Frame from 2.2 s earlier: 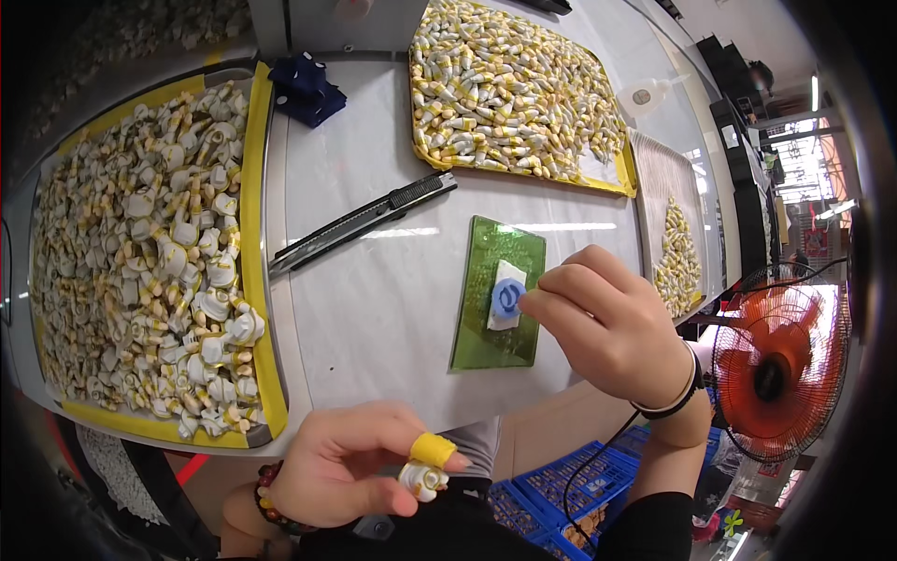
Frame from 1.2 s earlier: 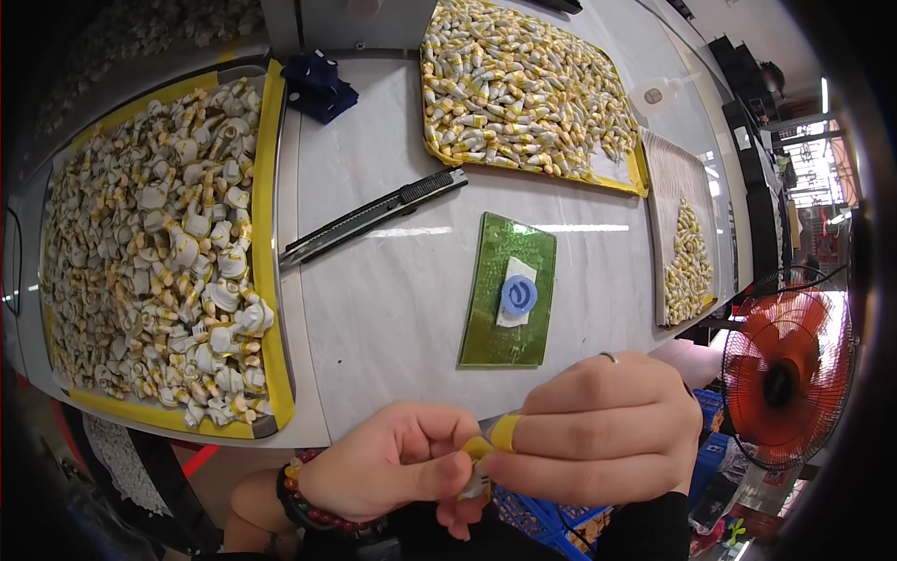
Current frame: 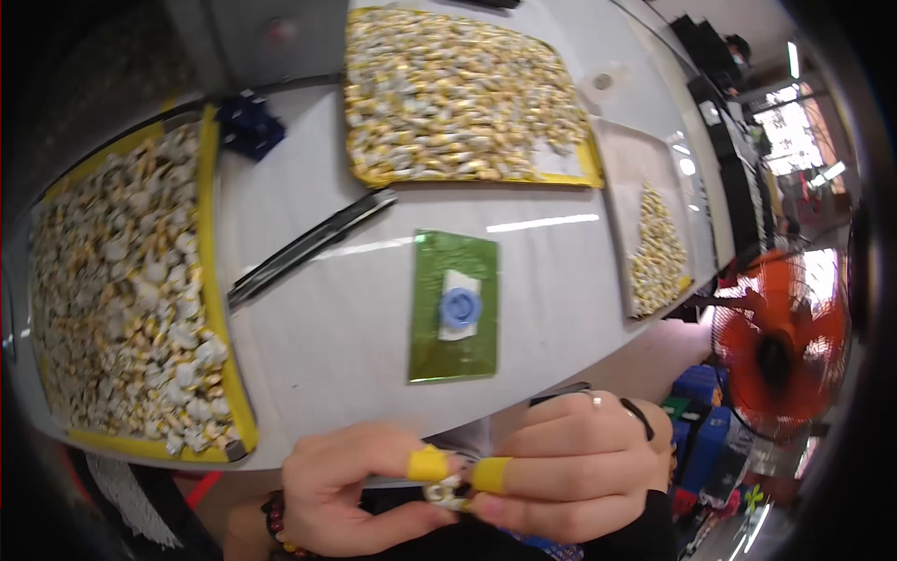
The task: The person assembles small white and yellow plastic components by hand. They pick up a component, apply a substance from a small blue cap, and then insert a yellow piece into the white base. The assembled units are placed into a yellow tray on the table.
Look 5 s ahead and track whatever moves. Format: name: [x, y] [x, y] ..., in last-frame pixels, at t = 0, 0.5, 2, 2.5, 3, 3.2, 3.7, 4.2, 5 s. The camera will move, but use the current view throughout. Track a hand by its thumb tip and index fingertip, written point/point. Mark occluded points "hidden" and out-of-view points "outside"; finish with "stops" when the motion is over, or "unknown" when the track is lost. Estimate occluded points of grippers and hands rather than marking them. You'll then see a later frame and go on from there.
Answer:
white and yellow plastic figure body: [442, 492] [385, 497] [391, 506] [412, 503] [420, 503] [426, 505] [414, 489] [422, 496] [425, 503]
small white and yellow plastic limb: [460, 502] [396, 514] [416, 528] [442, 521] [444, 519] [449, 521] [402, 506] [431, 501] [428, 510]
small white and yellow plastic limb: hidden hidden hidden [434, 491] [436, 496] [441, 499] [427, 513] [444, 520] [436, 526]
left hand: [454, 515]/[442, 458] [375, 528]/[391, 467] [402, 527]/[401, 479] [423, 520]/[412, 481] [432, 509]/[415, 492] [437, 515]/[431, 493] [421, 514]/[415, 467] [437, 516]/[428, 485] [429, 524]/[419, 483]
right hand: [499, 487]/[485, 496] [653, 241]/[655, 229] [506, 324]/[487, 311] [447, 484]/[459, 481] [458, 491]/[458, 487] [461, 494]/[460, 490] [455, 504]/[457, 490] [446, 515]/[441, 499] [442, 519]/[453, 498]

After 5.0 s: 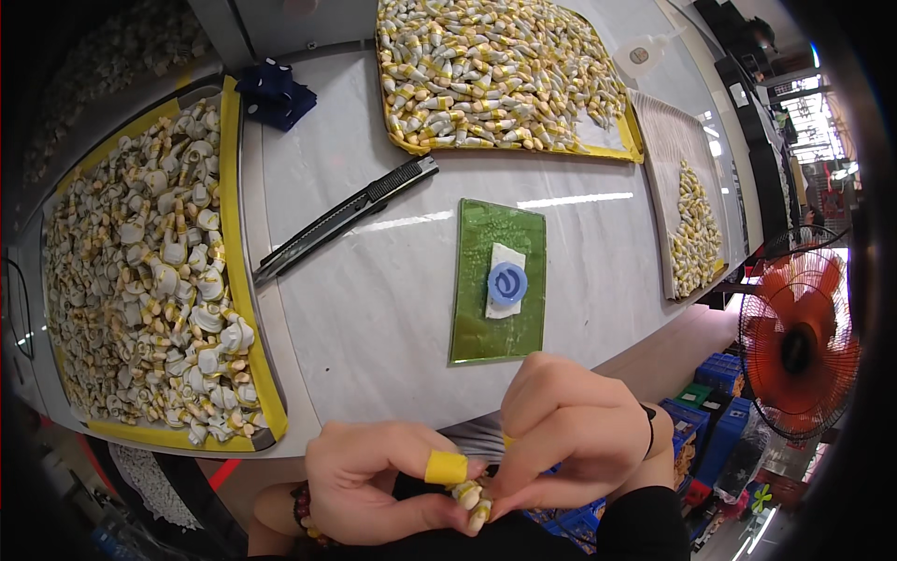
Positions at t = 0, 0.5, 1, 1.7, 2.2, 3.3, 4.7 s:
white and yellow plastic figure body: [467, 492] [472, 492] [472, 497] [345, 510] hidden hidden hidden
small white and yellow plastic limb: [469, 499] [477, 502] [480, 505] [361, 518] hidden hidden hidden
small white and yellow plastic limb: [478, 518] [485, 518] [487, 524] [364, 532] hidden hidden hidden
white and yellow plastic figure body: hidden hidden hidden hidden hidden [436, 501] [420, 466]
left hand: [469, 515]/[461, 472] [477, 511]/[466, 481] [482, 513]/[474, 480] [345, 534]/[320, 494] [166, 82]/[162, 44] [434, 512]/[451, 477] [387, 488]/[444, 439]
right hand: [485, 509]/[498, 488] [491, 506]/[506, 489] [487, 510]/[499, 491] [482, 529]/[498, 501] [566, 462]/[592, 428] [591, 122]/[594, 113] [557, 303]/[539, 287]

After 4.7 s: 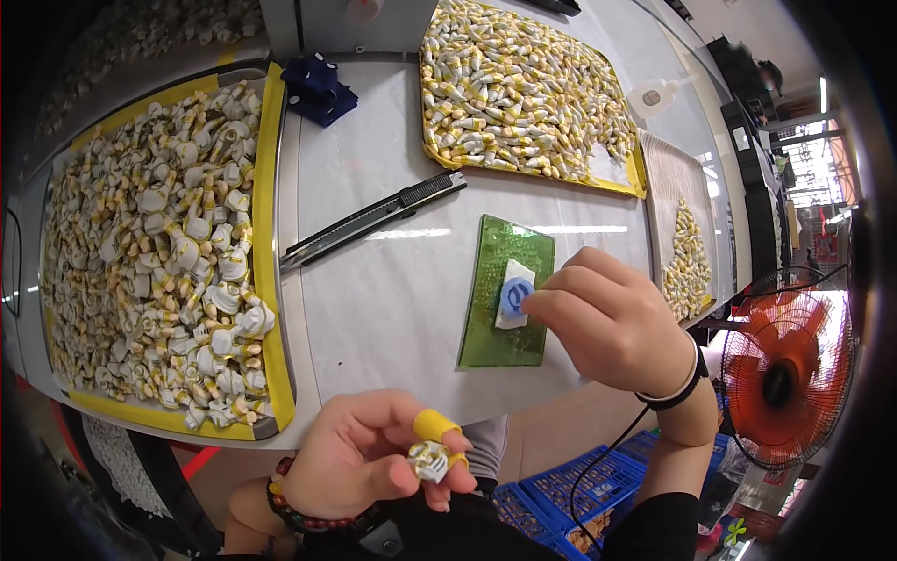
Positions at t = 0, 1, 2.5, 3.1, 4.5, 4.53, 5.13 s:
white and yellow plastic figure body: [429, 461] [477, 473] [432, 479] [426, 496] [464, 494] [464, 493] [473, 497]
small white and yellow plastic limb: hidden hidden [438, 502] [441, 520] [492, 505] stops
left hand: [401, 479]/[449, 438] [452, 446]/[485, 460] [436, 510]/[441, 449] [418, 526]/[436, 464] [467, 508]/[476, 475] [469, 505]/[475, 477] [478, 504]/[480, 476]
right hand: [558, 320]/[544, 303] [505, 446]/[500, 441] [681, 238]/[682, 230] [665, 262]/[660, 251] [497, 478]/[513, 474] [496, 480]/[511, 474] [505, 481]/[514, 475]

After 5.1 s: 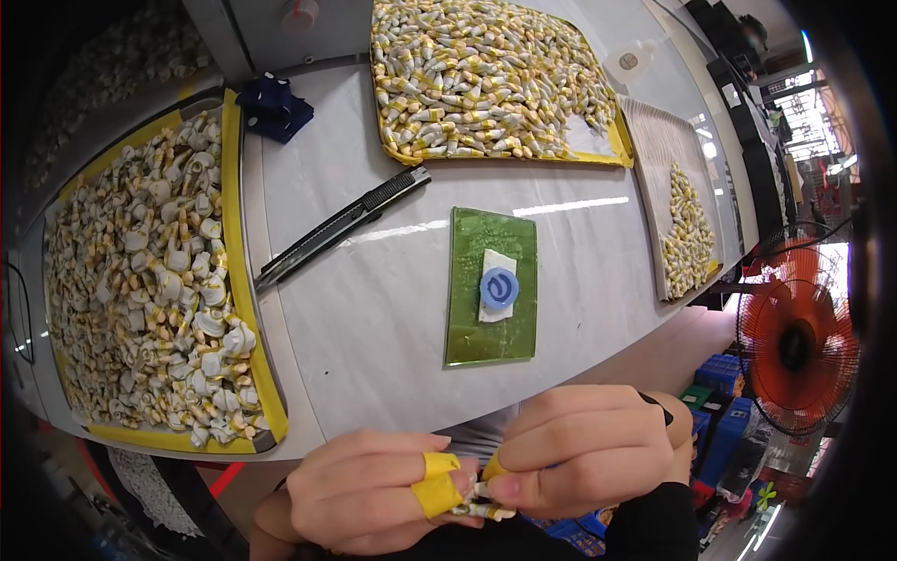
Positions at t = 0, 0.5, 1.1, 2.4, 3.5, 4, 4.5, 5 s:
white and yellow plastic figure body: [467, 501] [457, 480] [461, 487] hidden hidden hidden hidden hidden
small white and yellow plastic limb: [491, 512] [441, 497] [460, 498] hidden hidden hidden hidden hidden
small white and yellow plastic limb: [482, 489] [467, 504] [481, 510] hidden hidden hidden hidden hidden
white and yellow plastic figure body: hidden hidden hidden hidden [421, 516] [423, 481] [448, 457] [470, 467]
left hand: [475, 506]/[469, 482] [473, 500]/[467, 452] [473, 507]/[472, 479] [142, 93]/[132, 72] [393, 549]/[446, 492] [386, 509]/[443, 455] [412, 459]/[468, 437] [440, 434]/[474, 454]
right hand: [499, 483]/[505, 480] [503, 486]/[501, 474] [491, 496]/[481, 487] [633, 367]/[650, 360] [610, 170]/[594, 161] [559, 315]/[533, 292] [553, 371]/[534, 350] [501, 446]/[492, 451]

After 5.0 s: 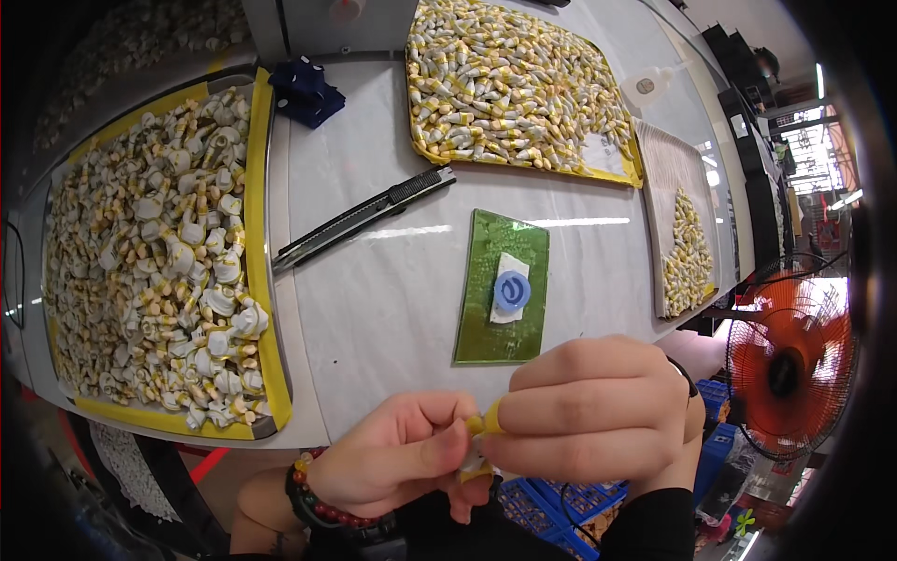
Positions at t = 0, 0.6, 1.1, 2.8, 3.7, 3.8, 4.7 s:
white and yellow plastic figure body: [472, 460] [479, 446] [471, 471] [435, 490] [463, 487] stops
small white and yellow plastic limb: hidden [502, 453] [496, 482] [459, 510] [492, 496] [494, 499] [485, 500]
left hand: [446, 425]/[476, 448] [464, 474]/[479, 432] [483, 499]/[482, 449] [431, 523]/[445, 465] [472, 506]/[464, 469] [473, 505]/[466, 468] [484, 474]/[464, 445]
right hand: [507, 438]/[500, 441] [533, 454]/[520, 440] [537, 476]/[526, 475] [556, 306]/[541, 292] [501, 468]/[515, 459] [501, 469]/[513, 461] [495, 476]/[505, 469]

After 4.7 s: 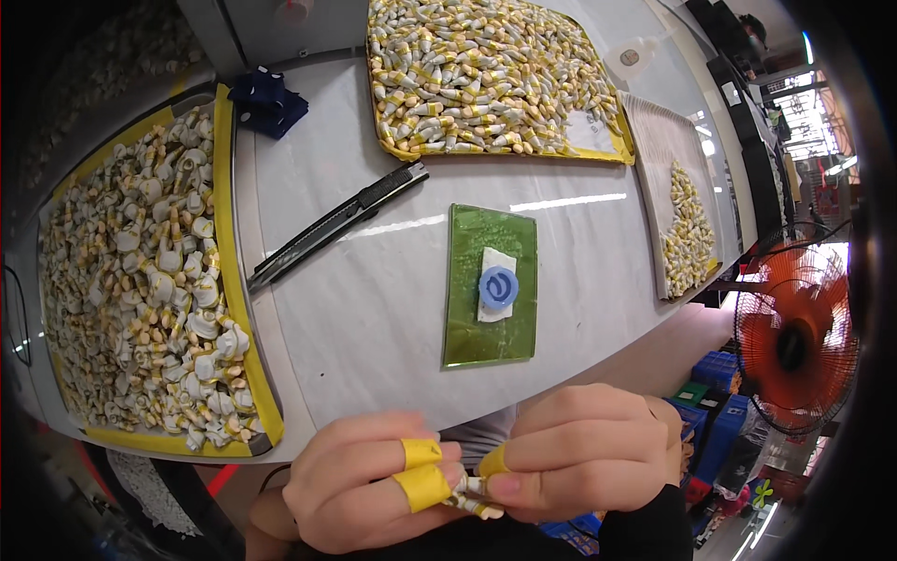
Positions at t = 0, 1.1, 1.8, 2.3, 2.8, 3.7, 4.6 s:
small white and yellow plastic limb: [476, 485] [486, 518] hidden hidden hidden hidden hidden
white and yellow plastic figure body: hidden hidden hidden hidden [390, 552] [425, 463] [477, 486]
left hand: [483, 481]/[456, 456] [456, 520]/[459, 491] [125, 104]/[125, 68] [46, 219]/[37, 151] outside/[408, 547] [417, 501]/[437, 426] [450, 475]/[486, 477]
right hand: [492, 484]/[500, 480] [493, 523]/[487, 493] [575, 444]/[589, 428] [674, 243]/[687, 228] [628, 138]/[625, 132] [544, 296]/[529, 285] [506, 469]/[504, 448]

